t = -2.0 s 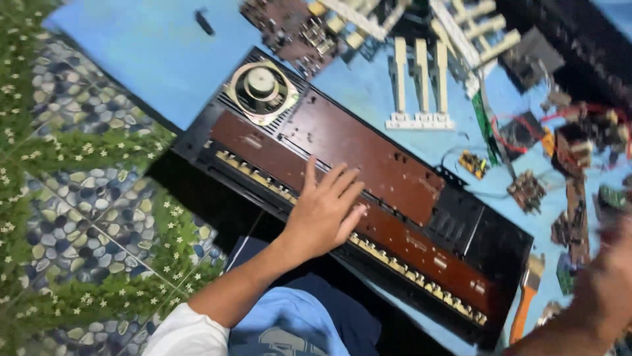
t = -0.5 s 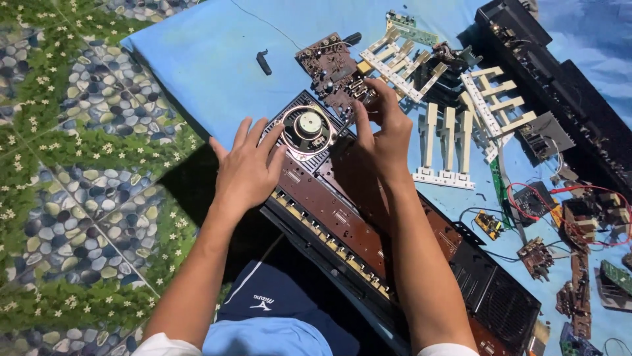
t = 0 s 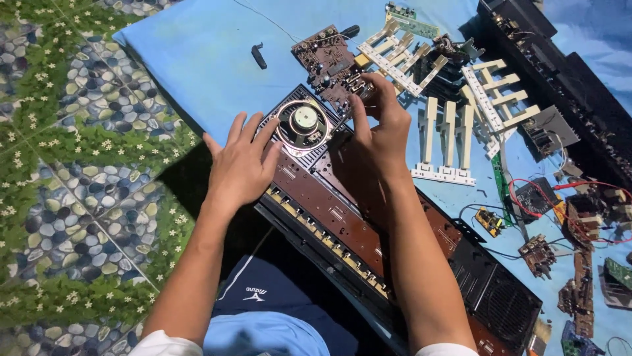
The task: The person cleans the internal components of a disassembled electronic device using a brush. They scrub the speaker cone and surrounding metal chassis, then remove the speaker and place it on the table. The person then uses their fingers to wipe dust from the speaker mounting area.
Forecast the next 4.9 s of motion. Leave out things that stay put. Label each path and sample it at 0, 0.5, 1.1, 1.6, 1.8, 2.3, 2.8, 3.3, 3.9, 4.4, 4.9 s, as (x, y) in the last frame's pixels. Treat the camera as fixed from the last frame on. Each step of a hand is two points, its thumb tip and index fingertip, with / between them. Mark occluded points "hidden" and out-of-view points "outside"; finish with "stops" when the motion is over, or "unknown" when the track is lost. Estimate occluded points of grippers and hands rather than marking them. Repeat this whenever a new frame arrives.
small screwdriver: (355, 106) (354, 106) (355, 106) (355, 106) (354, 107) (350, 107) (349, 107) (349, 105) (338, 108) stops
right hand: (353, 95)/(364, 73) (354, 93)/(364, 73) (355, 95)/(363, 74) (356, 94)/(364, 74) (355, 94)/(363, 74) (345, 97)/(353, 82) (341, 96)/(344, 80) (355, 91)/(350, 86) (356, 65)/(340, 98) (368, 61)/(349, 98) (353, 65)/(350, 105)

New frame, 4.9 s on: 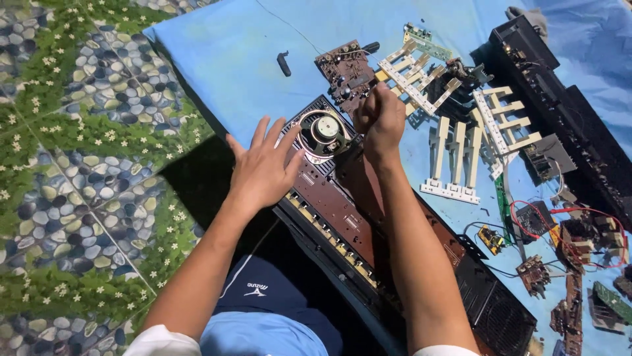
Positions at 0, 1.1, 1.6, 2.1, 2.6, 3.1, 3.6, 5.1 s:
small screwdriver: (364, 119) (371, 119) (376, 121) (376, 120) (377, 118) (370, 120) stops
right hand: (385, 82)/(377, 119) (372, 116)/(380, 106) (372, 115)/(384, 113) (372, 113)/(382, 113) (370, 107)/(382, 111) (366, 114)/(374, 107) (372, 120)/(375, 106) (368, 125)/(374, 105)

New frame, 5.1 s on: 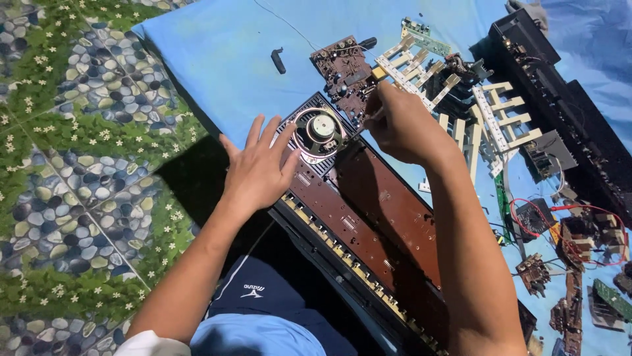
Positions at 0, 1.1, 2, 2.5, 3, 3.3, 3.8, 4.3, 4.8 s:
small screwdriver: (369, 122) (369, 124) (368, 126) (370, 128) (375, 121) (391, 104) (364, 137) (358, 144) hidden
right hand: (368, 126)/(373, 106) (362, 132)/(368, 104) (371, 131)/(373, 104) (366, 138)/(372, 110) (367, 127)/(373, 110) (378, 104)/(389, 93) (355, 142)/(359, 136) (347, 148)/(350, 147) (354, 162)/(362, 153)

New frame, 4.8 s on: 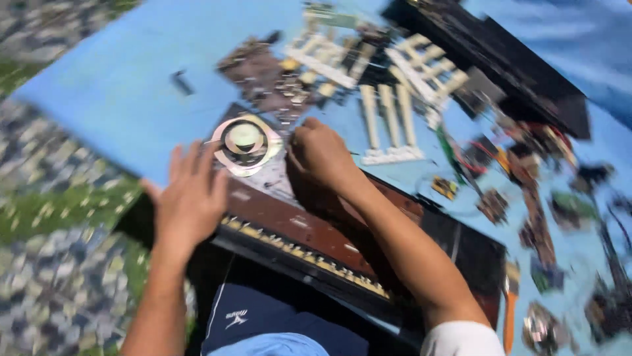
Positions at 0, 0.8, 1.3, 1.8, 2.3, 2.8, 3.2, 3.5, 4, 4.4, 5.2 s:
small screwdriver: hidden hidden hidden (326, 68) (264, 71) (262, 76) (265, 75) (266, 74) (264, 75) (263, 78) (261, 80)
left hand: (224, 174)/(215, 148) (243, 153)/(234, 127) (238, 156)/(229, 134) (235, 158)/(224, 136) (236, 164)/(225, 138) (237, 164)/(225, 140) (236, 165)/(224, 141) (237, 165)/(222, 138) (237, 164)/(215, 136) stops
right hand: (293, 156)/(297, 145) (460, 195)/(462, 191) (326, 125)/(328, 121) (323, 70)/(324, 80) (249, 59)/(254, 63) (249, 57)/(256, 61) (250, 55)/(264, 61) (256, 52)/(267, 62) (251, 55)/(263, 64) (250, 54)/(260, 66) (260, 73)/(265, 61)

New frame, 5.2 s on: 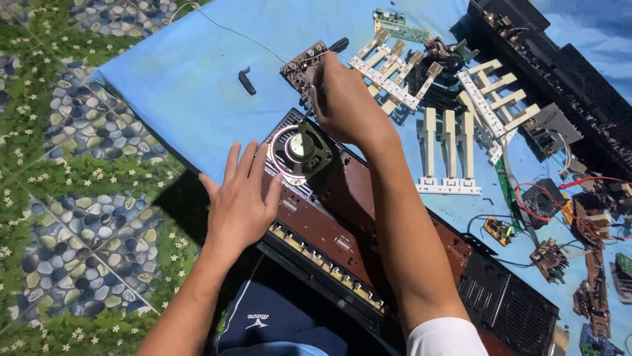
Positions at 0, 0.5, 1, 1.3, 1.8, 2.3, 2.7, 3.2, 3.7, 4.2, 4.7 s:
right hand: (315, 92)/(323, 80) (314, 83)/(333, 79) (313, 96)/(317, 79) (315, 90)/(325, 77) (311, 96)/(313, 73) (315, 102)/(314, 72) (314, 99)/(316, 72) (302, 81)/(325, 64) (309, 87)/(327, 67) (307, 94)/(308, 76) (304, 97)/(316, 72)

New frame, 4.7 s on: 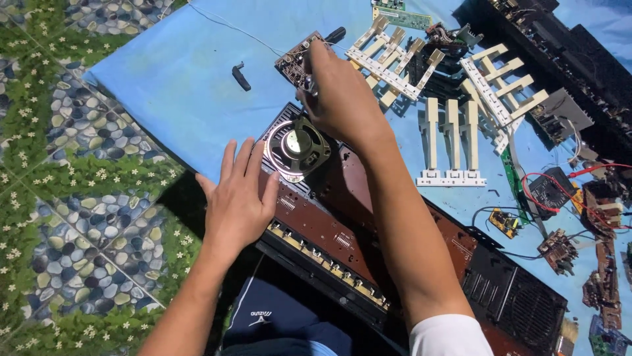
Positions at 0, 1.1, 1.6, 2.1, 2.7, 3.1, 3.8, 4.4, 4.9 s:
small screwdriver: (307, 93) (314, 80) hidden hidden hidden hidden (254, 122) (264, 102) (266, 103)
left hand: (276, 175)/(258, 144) (276, 176)/(259, 145) (276, 173)/(260, 146) (275, 172)/(260, 145) (276, 173)/(261, 147) (276, 173)/(262, 147) (256, 172)/(242, 155) (269, 173)/(241, 149) (268, 174)/(252, 150)
right hand: (303, 94)/(314, 68) (319, 71)/(316, 59) (305, 115)/(304, 108) (346, 100)/(356, 103) (389, 129)/(389, 124) (401, 89)/(396, 85) (250, 97)/(237, 87) (257, 97)/(252, 63) (256, 101)/(249, 68)

